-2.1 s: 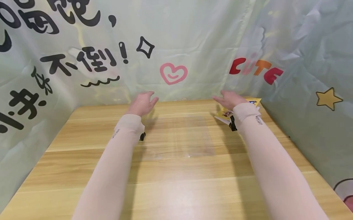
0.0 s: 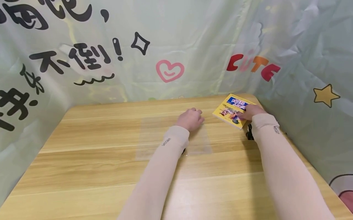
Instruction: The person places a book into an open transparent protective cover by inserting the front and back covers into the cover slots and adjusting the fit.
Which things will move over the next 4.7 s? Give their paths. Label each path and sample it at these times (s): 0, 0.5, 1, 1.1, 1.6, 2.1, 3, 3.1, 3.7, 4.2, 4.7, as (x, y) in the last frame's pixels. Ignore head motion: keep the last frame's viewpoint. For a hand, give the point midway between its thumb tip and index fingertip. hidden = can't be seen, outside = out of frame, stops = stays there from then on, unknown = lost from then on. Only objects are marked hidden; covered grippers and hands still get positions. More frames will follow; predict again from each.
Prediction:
left hand: (206, 117) (208, 121) (208, 123) (209, 122) (213, 124) (217, 124) (217, 123) (217, 123) (218, 124) (219, 122) (221, 116)

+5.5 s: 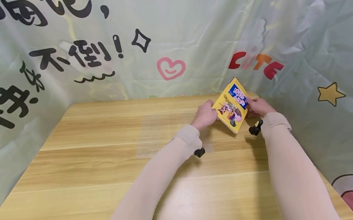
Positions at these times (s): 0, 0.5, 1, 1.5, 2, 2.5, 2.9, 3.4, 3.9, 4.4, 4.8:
yellow paperback book: (232, 106) (229, 104) (224, 102) (217, 102) (210, 104) (206, 106) (204, 110) (201, 113) (199, 117) (195, 123) (194, 127)
left hand: (219, 109) (215, 108) (209, 108) (202, 113) (196, 117) (192, 121) (190, 127) (187, 133) (185, 138) (182, 145) (181, 150)
right hand: (251, 100) (249, 97) (247, 92) (239, 90) (233, 89) (228, 90) (224, 91) (219, 93) (216, 96) (210, 102) (208, 106)

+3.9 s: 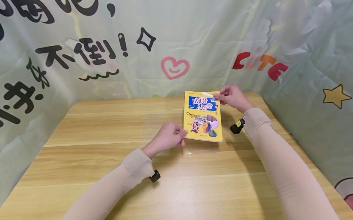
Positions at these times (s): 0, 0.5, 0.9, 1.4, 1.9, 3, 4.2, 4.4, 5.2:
yellow paperback book: (202, 117) (199, 122) (197, 126) (196, 131) stops
left hand: (189, 137) (185, 144) (184, 149) (184, 153) stops
right hand: (219, 96) (214, 102) (211, 106) (208, 111) (208, 112) (207, 115) (206, 113) (207, 112) (210, 113)

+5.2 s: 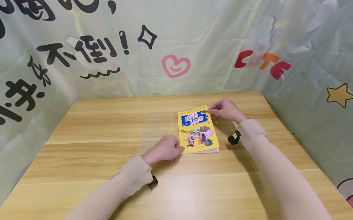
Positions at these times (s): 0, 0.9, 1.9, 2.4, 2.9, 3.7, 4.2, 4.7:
left hand: (184, 154) (184, 149) (166, 129) (163, 132) stops
right hand: (212, 112) (212, 116) (207, 109) (201, 107) (193, 104) (175, 111) (174, 116) (172, 120)

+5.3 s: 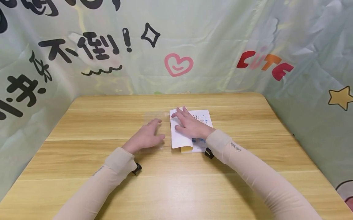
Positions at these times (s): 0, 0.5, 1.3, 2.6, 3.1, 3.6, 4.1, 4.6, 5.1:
yellow paperback book: (192, 131) (189, 131) (186, 131) (182, 131) (181, 131) (177, 131) (174, 131) stops
right hand: (176, 122) (175, 123) (170, 123) (181, 127) (179, 128) (175, 129) (171, 130) unknown

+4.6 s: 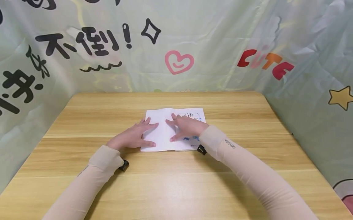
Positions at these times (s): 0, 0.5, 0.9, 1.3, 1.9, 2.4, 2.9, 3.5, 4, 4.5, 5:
yellow paperback book: (174, 130) (174, 130) (175, 130) (175, 130) (177, 131) (178, 132) (178, 131) (179, 131) (183, 130) stops

